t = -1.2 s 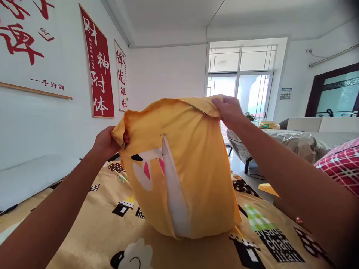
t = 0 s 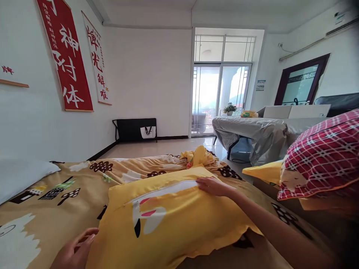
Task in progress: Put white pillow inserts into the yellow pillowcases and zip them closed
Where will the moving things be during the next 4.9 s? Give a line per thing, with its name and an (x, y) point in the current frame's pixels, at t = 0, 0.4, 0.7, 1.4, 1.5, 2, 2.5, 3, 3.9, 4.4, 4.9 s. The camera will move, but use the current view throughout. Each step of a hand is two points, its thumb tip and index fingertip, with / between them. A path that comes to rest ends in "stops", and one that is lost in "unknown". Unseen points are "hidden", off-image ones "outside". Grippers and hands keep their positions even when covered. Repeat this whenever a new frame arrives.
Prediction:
yellow pillowcase with white pillow insert: (168, 217) (173, 206) (172, 215) (168, 226) (168, 223) (163, 226) (161, 220) (159, 224) (161, 211) (158, 205) (161, 202)
left hand: (94, 233)/(98, 235) (133, 216)/(140, 203) (149, 197)/(144, 207) (127, 188)/(124, 195) (120, 173)/(118, 179) (128, 198)/(124, 208) (114, 183)/(107, 195) (121, 191)/(110, 210) (164, 170)/(164, 172) (176, 188)/(175, 184) (174, 191)/(173, 184)
right hand: (199, 186)/(194, 182) (202, 187)/(202, 188) (202, 182)/(209, 191) (201, 183)/(206, 191) (204, 170)/(209, 177) (195, 191)/(198, 196) (195, 177)/(202, 185) (190, 184)/(198, 193) (183, 175)/(182, 178) unknown

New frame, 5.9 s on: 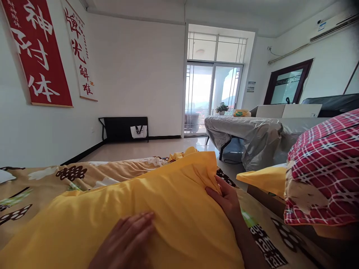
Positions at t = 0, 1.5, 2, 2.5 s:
yellow pillowcase with white pillow insert: (140, 220) (118, 233) (120, 241) (93, 261)
left hand: (146, 249)/(157, 227) (138, 236)/(150, 224) (63, 237)/(80, 230) outside/(19, 229)
right hand: (205, 186)/(203, 175) (182, 213)/(173, 204) (197, 227)/(189, 213) (186, 206)/(178, 198)

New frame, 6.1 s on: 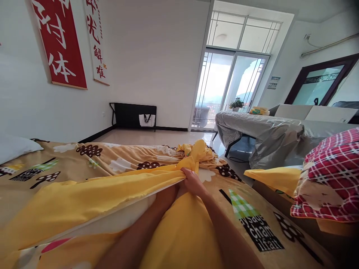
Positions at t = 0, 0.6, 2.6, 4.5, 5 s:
yellow pillowcase with white pillow insert: (126, 220) (130, 225) (132, 222) (131, 222) (125, 229)
left hand: (180, 182)/(179, 172) (182, 186)/(182, 177) (187, 185)/(190, 179) (186, 185)/(186, 175) (192, 192)/(198, 186)
right hand: (186, 181)/(178, 176) (187, 183)/(181, 175) (189, 182)/(181, 174) (193, 184)/(186, 173) (195, 180)/(188, 175)

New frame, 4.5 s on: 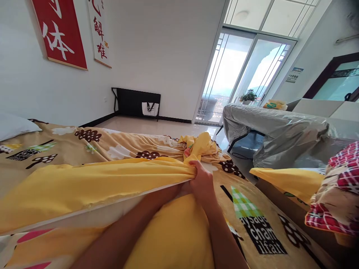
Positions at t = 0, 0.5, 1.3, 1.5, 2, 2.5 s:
yellow pillowcase with white pillow insert: (123, 213) (117, 220) stops
left hand: (186, 179)/(187, 168) (193, 187)/(200, 181) (195, 183)/(201, 174) (195, 182)/(200, 174) (193, 185)/(197, 170) (191, 182)/(195, 169)

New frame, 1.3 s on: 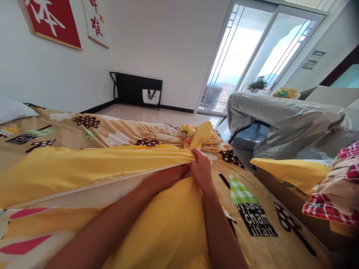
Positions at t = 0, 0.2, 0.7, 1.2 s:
left hand: (194, 170)/(201, 162) (194, 169)/(199, 162) (192, 172)/(197, 157) (190, 169)/(195, 157)

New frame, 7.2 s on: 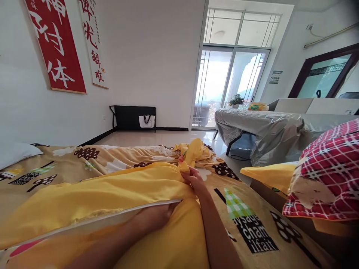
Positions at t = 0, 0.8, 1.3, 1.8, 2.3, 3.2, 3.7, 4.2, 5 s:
yellow pillowcase with white pillow insert: (123, 217) (102, 222) (104, 238) (128, 246) (128, 248) (131, 247) (131, 242) (129, 244) (126, 242)
left hand: (175, 209)/(179, 200) outside (183, 164)/(175, 162) (231, 118)/(218, 131) (242, 132)/(226, 141) (225, 153)/(215, 155) (215, 162)/(208, 163) (219, 163)/(207, 165) (209, 156)/(204, 156)
right hand: (180, 174)/(178, 170) (202, 137)/(203, 136) (205, 119)/(208, 124) (239, 119)/(233, 134) (247, 135)/(229, 141) (221, 146)/(225, 148) (218, 163)/(213, 155) (214, 160)/(218, 156) (211, 162)/(208, 156)

